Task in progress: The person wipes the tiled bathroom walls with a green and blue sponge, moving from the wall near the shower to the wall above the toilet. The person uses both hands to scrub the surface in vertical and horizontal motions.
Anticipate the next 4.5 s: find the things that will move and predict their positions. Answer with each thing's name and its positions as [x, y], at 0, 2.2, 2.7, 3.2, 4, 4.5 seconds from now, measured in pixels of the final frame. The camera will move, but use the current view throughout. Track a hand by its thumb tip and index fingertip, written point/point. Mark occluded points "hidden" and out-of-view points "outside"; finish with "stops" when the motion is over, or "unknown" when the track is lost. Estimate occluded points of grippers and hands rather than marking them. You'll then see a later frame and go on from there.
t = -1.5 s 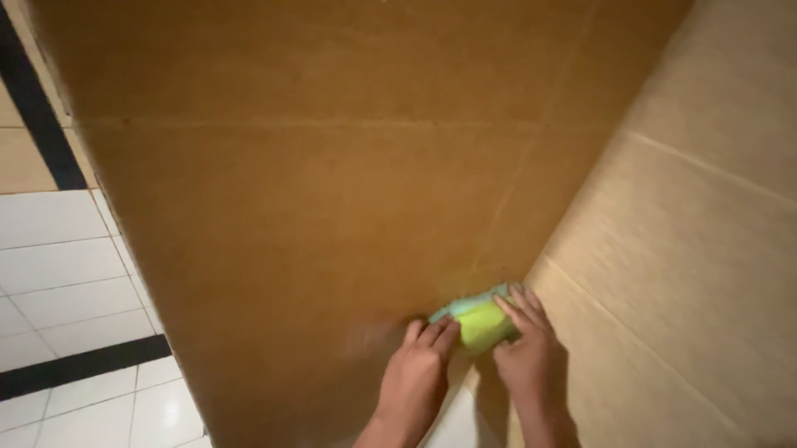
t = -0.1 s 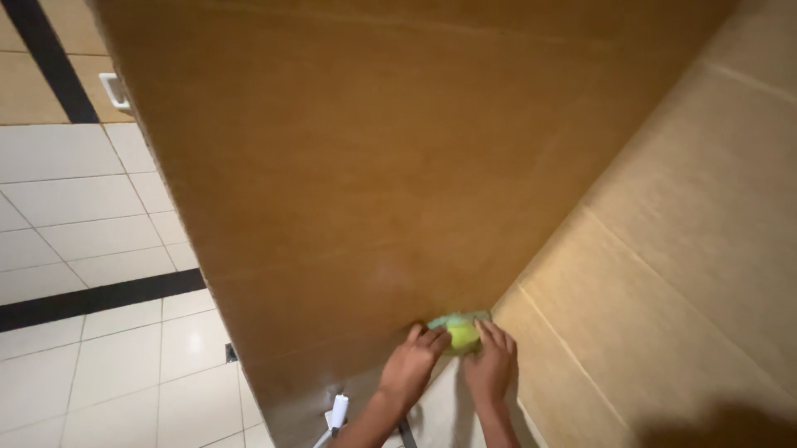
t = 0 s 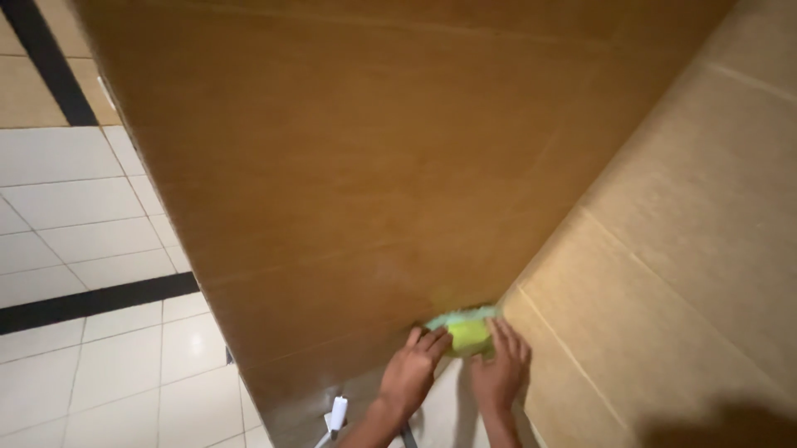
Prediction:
green and blue sponge: [464, 331] [359, 396] [419, 405] outside outside outside
right hand: [480, 350]/[488, 318] [385, 413]/[381, 379] [444, 441]/[453, 405] outside outside outside

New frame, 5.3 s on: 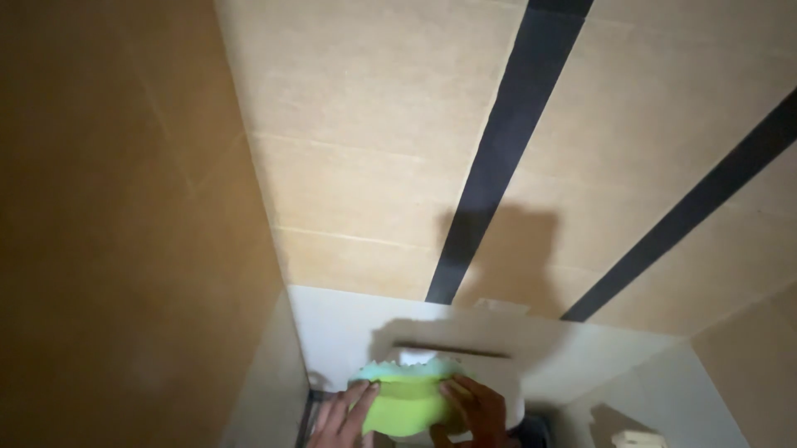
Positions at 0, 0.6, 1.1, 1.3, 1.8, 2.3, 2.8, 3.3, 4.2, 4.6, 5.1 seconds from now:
green and blue sponge: [407, 398] [400, 403] [393, 394] [375, 372] [342, 309] [341, 298] [339, 279] [370, 278] [380, 274] [380, 260] [376, 268]
left hand: [366, 431]/[372, 387] [357, 442]/[360, 400] [347, 440]/[349, 389] [336, 417]/[340, 365] [308, 344]/[314, 296] [300, 328]/[308, 282] [302, 311]/[310, 269] [330, 300]/[345, 263] [341, 289]/[357, 259] [344, 281]/[355, 250] [339, 282]/[358, 258]
right hand: [437, 422]/[445, 386] [432, 422]/[438, 390] [420, 417]/[419, 378] [405, 398]/[406, 358] [370, 337]/[379, 299] [366, 330]/[376, 287] [369, 306]/[373, 268] [391, 304]/[395, 274] [394, 300]/[400, 269] [401, 286]/[407, 254] [394, 290]/[402, 266]

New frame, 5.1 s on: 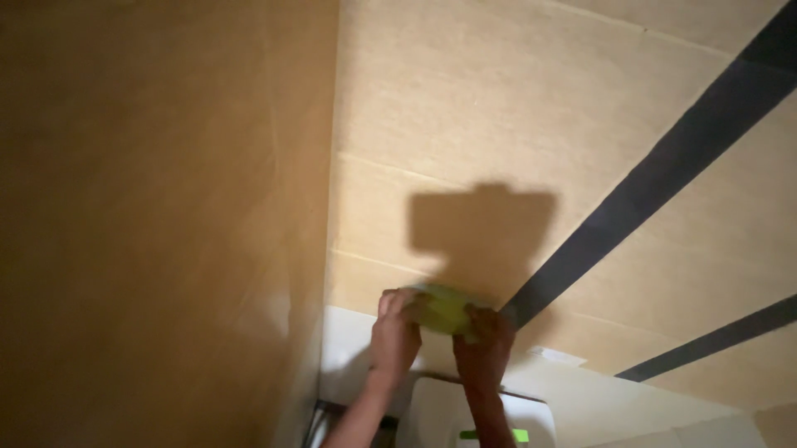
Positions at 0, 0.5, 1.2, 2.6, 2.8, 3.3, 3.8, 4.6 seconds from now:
green and blue sponge: [443, 310] [441, 300] [438, 296] [452, 300] [448, 317] [443, 319] [453, 294] [439, 297]
left hand: [406, 322]/[427, 299] [413, 319]/[423, 286] [413, 317]/[426, 284] [419, 318]/[427, 293] [419, 329]/[426, 305] [417, 335]/[420, 310] [419, 311]/[422, 282] [416, 316]/[410, 285]
right hand: [460, 333]/[470, 309] [463, 321]/[469, 295] [456, 324]/[467, 295] [458, 328]/[477, 304] [458, 337]/[475, 316] [452, 336]/[467, 317] [465, 315]/[478, 293] [444, 315]/[465, 293]

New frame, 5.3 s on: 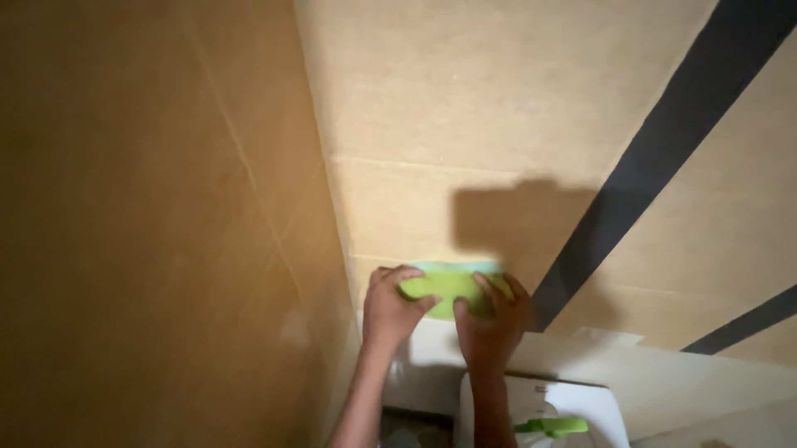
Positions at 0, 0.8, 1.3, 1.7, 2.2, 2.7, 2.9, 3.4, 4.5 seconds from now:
green and blue sponge: [453, 287] [437, 289] [431, 308] [416, 282] [423, 296] [429, 320] [453, 285] [459, 280] [434, 249]
left hand: [434, 302]/[418, 278] [419, 306]/[406, 280] [409, 320]/[400, 297] [397, 300]/[385, 270] [404, 313]/[389, 289] [417, 330]/[403, 308] [430, 302]/[409, 275] [435, 298]/[418, 271] [406, 277]/[394, 241]
right hand: [462, 302]/[484, 279] [448, 311]/[466, 289] [439, 323]/[454, 303] [430, 308]/[453, 287] [441, 318]/[453, 298] [443, 335]/[455, 316] [472, 307]/[491, 287] [484, 303]/[500, 276] [453, 274]/[483, 245]

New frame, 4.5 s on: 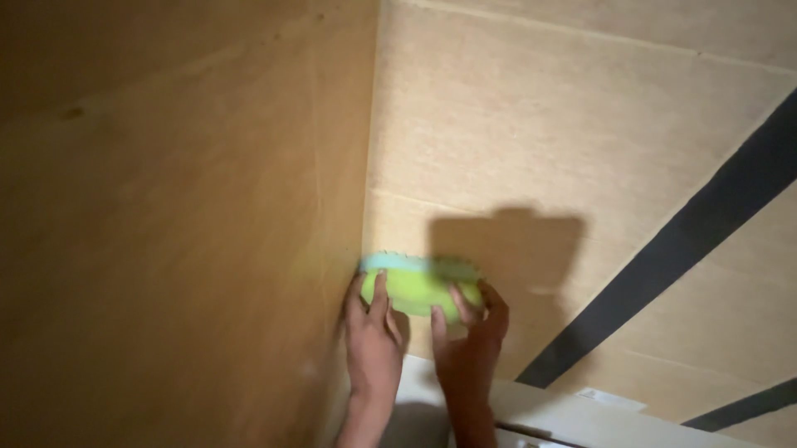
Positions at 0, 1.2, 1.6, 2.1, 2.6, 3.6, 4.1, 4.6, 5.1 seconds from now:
green and blue sponge: [418, 284] [477, 298] [467, 322] [506, 280] [498, 251] [416, 264] [397, 245] [496, 269] [495, 308]
left hand: [388, 308]/[382, 271] [432, 326]/[433, 290] [430, 340]/[432, 307] [460, 306]/[460, 266] [450, 270]/[437, 232] [382, 280]/[369, 247] [370, 277]/[351, 238] [441, 321]/[434, 275] [450, 359]/[440, 309]
right hand: [433, 311]/[464, 286] [501, 328]/[525, 301] [491, 348]/[514, 325] [534, 307]/[558, 277] [519, 278]/[548, 247] [432, 296]/[453, 262] [418, 277]/[438, 240] [521, 300]/[552, 260] [514, 331]/[540, 296]

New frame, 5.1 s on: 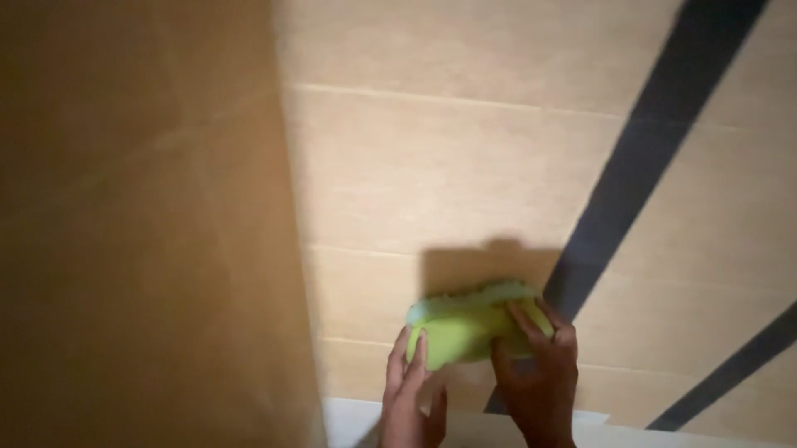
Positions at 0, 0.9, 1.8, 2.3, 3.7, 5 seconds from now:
green and blue sponge: [476, 325] [483, 224] [509, 175] [517, 183] [421, 233] [348, 189]
left hand: [442, 385]/[425, 335] [451, 256]/[420, 205] [463, 206]/[441, 164] [464, 209]/[456, 168] [378, 249]/[369, 210] [326, 242]/[301, 195]
right hand: [497, 344]/[514, 305] [507, 260]/[547, 211] [546, 204]/[572, 145] [556, 212]/[577, 149] [439, 277]/[460, 210] [381, 225]/[375, 156]

